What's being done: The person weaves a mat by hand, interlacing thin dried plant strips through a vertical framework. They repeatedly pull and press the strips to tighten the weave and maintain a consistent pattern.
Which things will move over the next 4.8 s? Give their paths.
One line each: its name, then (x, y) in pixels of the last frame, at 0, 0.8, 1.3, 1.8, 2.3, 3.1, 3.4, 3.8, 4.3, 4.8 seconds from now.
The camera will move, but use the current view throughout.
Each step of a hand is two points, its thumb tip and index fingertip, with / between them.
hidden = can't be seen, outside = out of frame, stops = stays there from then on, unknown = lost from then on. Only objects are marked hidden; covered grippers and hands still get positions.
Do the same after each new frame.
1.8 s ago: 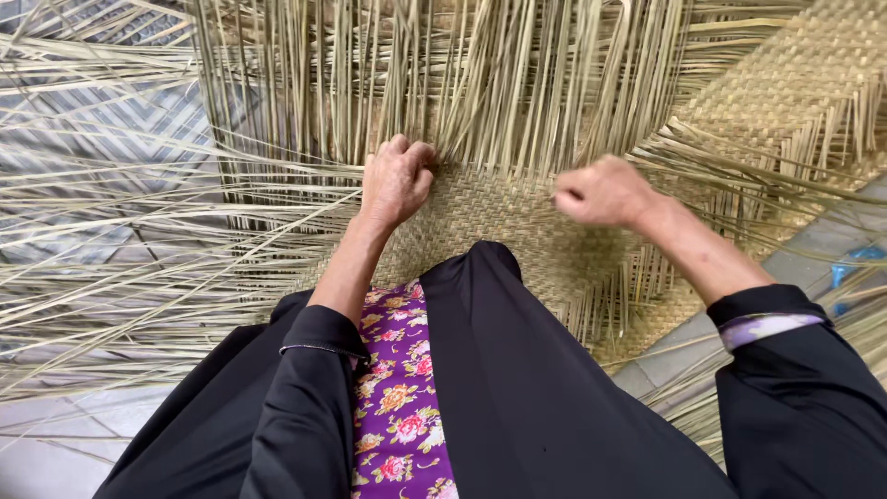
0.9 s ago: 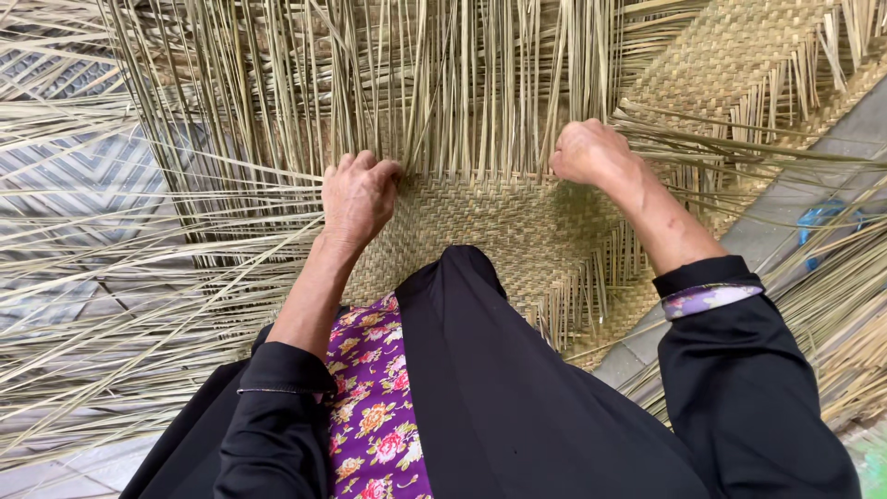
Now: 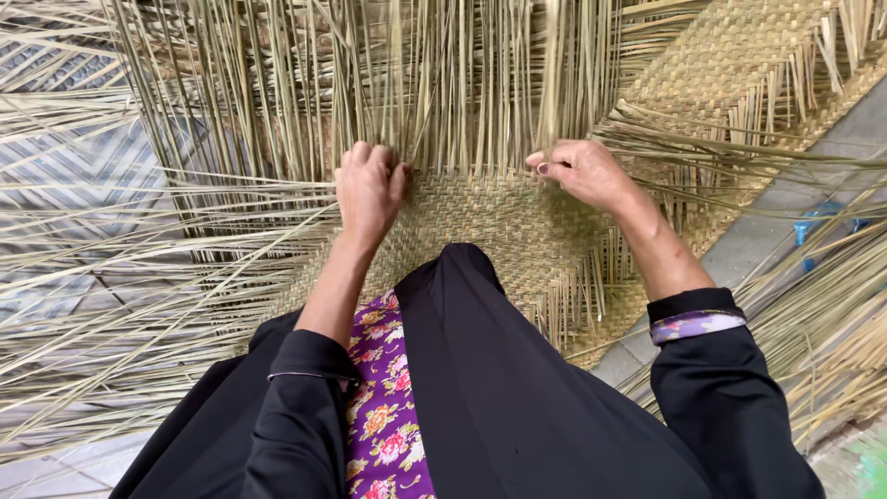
bunch of dried plant strips: (554, 90) (560, 92) (534, 88) (561, 87) (547, 84) (541, 86) (529, 91) (532, 94) (556, 81) (510, 94)
bunch of dried plant strips: (381, 97) (388, 104) (390, 98) (406, 98) (413, 97) (437, 102) (448, 105) (442, 106) (408, 78) (454, 110)
left hand: (397, 168)/(391, 170) (402, 170)/(400, 170) (409, 165)/(402, 167) (416, 167)/(416, 162) (420, 165)/(417, 176) (431, 173)/(428, 167) (429, 171)/(428, 167) (437, 157)/(430, 171) (413, 97)/(421, 102) (439, 166)/(443, 168)
right hand: (545, 167)/(539, 171) (549, 165)/(546, 166) (543, 162)/(547, 162) (539, 164)/(541, 164) (533, 159)/(538, 159) (529, 165)/(529, 167) (528, 159)/(525, 163) (524, 158)/(526, 162) (539, 150)/(539, 149) (508, 158)/(526, 165)

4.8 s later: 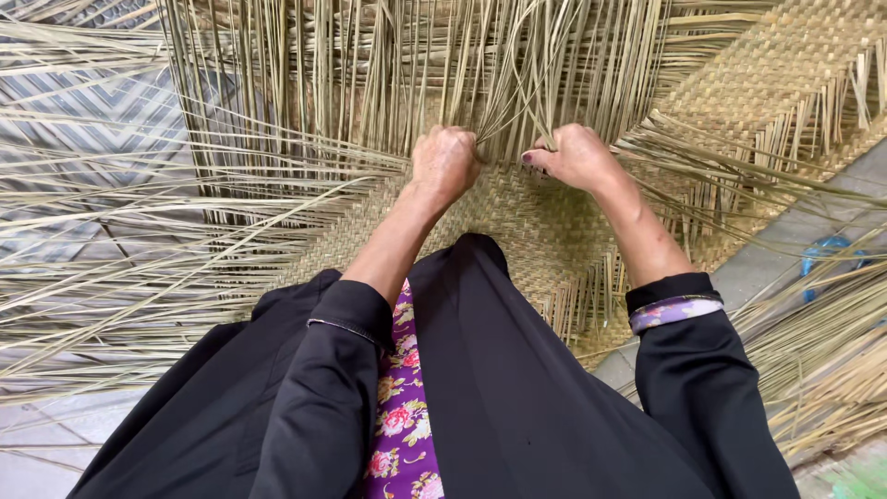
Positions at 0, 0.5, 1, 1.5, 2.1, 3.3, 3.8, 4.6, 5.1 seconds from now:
bunch of dried plant strips: (546, 90) (560, 95) (566, 96) (540, 87) (552, 89) (560, 63) (570, 91) (570, 91) (599, 93)
bunch of dried plant strips: (488, 100) (491, 98) (483, 99) (493, 99) (510, 100) (518, 76) (468, 89) (468, 89) (436, 82)
left hand: (465, 155)/(468, 157) (471, 155)/(468, 159) (480, 150)/(465, 154) (486, 157)/(485, 160) (494, 166)/(494, 160) (519, 118)/(522, 123) (419, 140)/(422, 130) (73, 160)/(59, 151) (438, 146)/(432, 133)
right hand: (535, 155)/(552, 164) (538, 166)/(542, 167) (543, 172)/(547, 170) (524, 147)/(531, 158) (530, 155)/(534, 154) (545, 44)/(535, 34) (529, 191)/(532, 168) (512, 208)/(503, 194) (599, 154)/(590, 151)

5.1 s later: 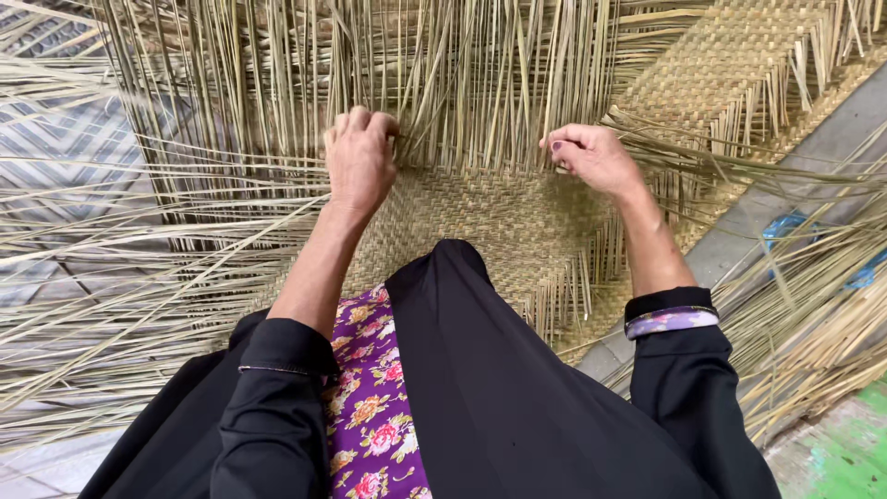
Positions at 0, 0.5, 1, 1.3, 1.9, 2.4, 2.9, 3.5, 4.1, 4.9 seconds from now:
bunch of dried plant strips: (557, 86) (559, 80) (564, 77) (559, 79) (546, 74) (542, 79) (522, 79) (531, 76) (511, 77) (506, 76)
bunch of dried plant strips: (395, 83) (368, 89) (370, 91) (371, 92) (381, 90) (405, 84) (412, 92) (410, 88) (424, 85) (433, 79)
left hand: (403, 148)/(395, 136) (391, 165)/(386, 158) (394, 162)/(399, 152) (393, 153)/(387, 159) (401, 155)/(395, 160) (401, 161)/(398, 155) (397, 157)/(399, 159) (418, 147)/(410, 148) (410, 147)/(413, 152) (430, 151)/(425, 147)
right hand: (562, 145)/(554, 143) (549, 149)/(546, 146) (541, 151)/(543, 146) (551, 155)/(552, 149) (528, 151)/(531, 152) (538, 165)/(531, 153) (532, 150)/(521, 152) (514, 154)/(516, 146) (497, 148)/(503, 148) (501, 155)/(501, 158)

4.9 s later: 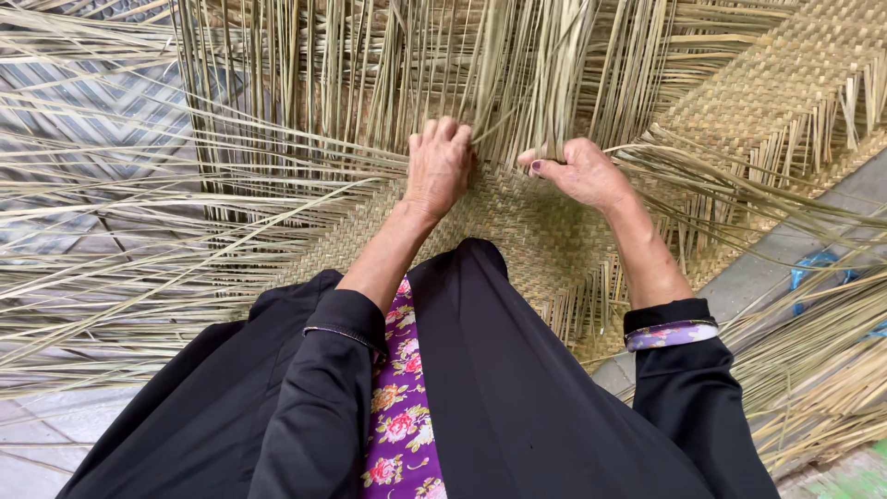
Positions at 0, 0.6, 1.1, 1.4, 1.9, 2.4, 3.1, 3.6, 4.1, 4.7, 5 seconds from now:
bunch of dried plant strips: (554, 90) (562, 91) (541, 93) (543, 85) (548, 82) (563, 71) (591, 98) stops
bunch of dried plant strips: (482, 86) (482, 93) (479, 81) (498, 93) (509, 91) (536, 87) (477, 94) stops
left hand: (470, 156)/(466, 152) (468, 149)/(468, 153) (482, 127)/(482, 132) (493, 160)/(485, 157) (508, 152)/(493, 149) (535, 122)/(542, 124) (467, 157)/(449, 143) (197, 121)/(158, 123) (244, 115)/(241, 90) (432, 153)/(442, 143) (426, 167)/(435, 156)
right hand: (540, 166)/(539, 169) (527, 166)/(531, 150) (522, 158)/(531, 166) (520, 152)/(532, 156) (516, 147)/(536, 136) (548, 54)/(544, 56) (526, 192)/(534, 161) (534, 224)/(549, 191) (611, 183)/(600, 194) (619, 190)/(613, 198) (618, 200)/(615, 205)

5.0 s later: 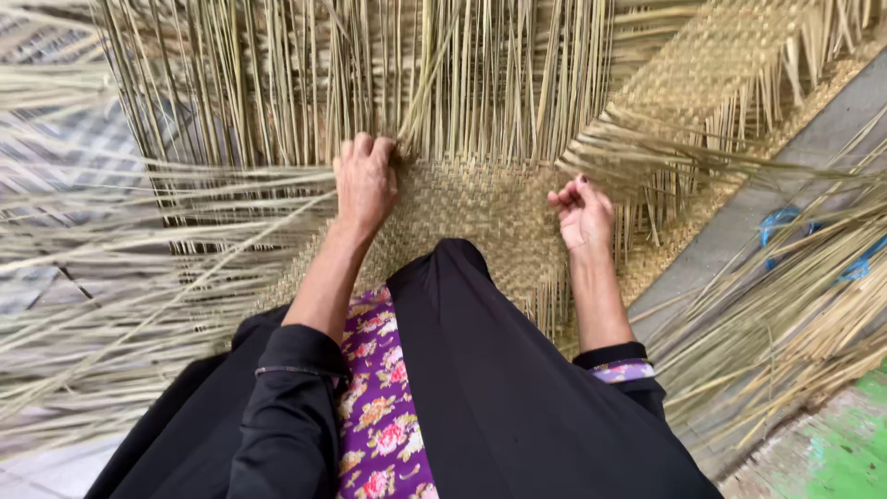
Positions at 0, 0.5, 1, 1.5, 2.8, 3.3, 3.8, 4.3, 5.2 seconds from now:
bunch of dried plant strips: (543, 90) (543, 90) (543, 90) (571, 78) (538, 80) (534, 78) (568, 79) (566, 76) (536, 75)
bunch of dried plant strips: (416, 97) (374, 89) (368, 92) (372, 87) (395, 89) (403, 94) (389, 93) (386, 90) (413, 82)
left hand: (385, 171)/(392, 158) (388, 151)/(384, 147) (390, 153)/(397, 147) (396, 149)/(398, 158) (397, 154)/(400, 146) (390, 154)/(393, 157) (399, 151)/(398, 156) (398, 150)/(403, 154) (411, 144)/(417, 144)
right hand: (580, 180)/(578, 185) (511, 181)/(512, 175) (538, 156)/(533, 157) (559, 141)/(556, 148) (548, 144)/(551, 154) (537, 145)/(538, 149) (546, 144)/(548, 147) (547, 141)/(546, 145) (537, 146)/(532, 149)

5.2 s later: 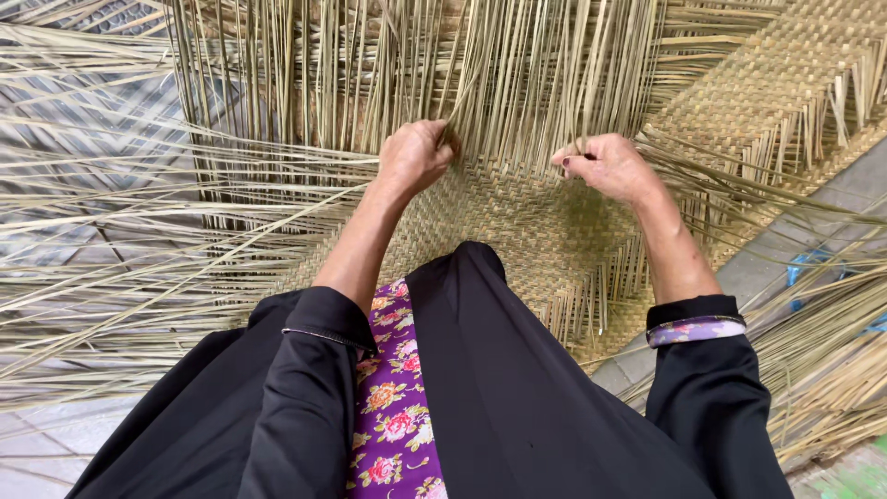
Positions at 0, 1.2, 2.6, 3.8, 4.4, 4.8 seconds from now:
bunch of dried plant strips: (582, 90) (588, 96) (558, 92) (569, 88) (538, 91) (540, 87)
bunch of dried plant strips: (460, 86) (456, 89) (482, 93) (483, 78) (494, 97) (498, 92)
left hand: (447, 147)/(453, 147) (442, 147)/(450, 147) (470, 157)/(469, 155) (472, 140)/(479, 135) (487, 152)/(477, 156) (496, 148)/(491, 154)
right hand: (572, 161)/(566, 163) (568, 165)/(567, 161) (547, 163)/(542, 160) (538, 162)/(541, 142) (526, 157)/(539, 168) (512, 151)/(548, 142)

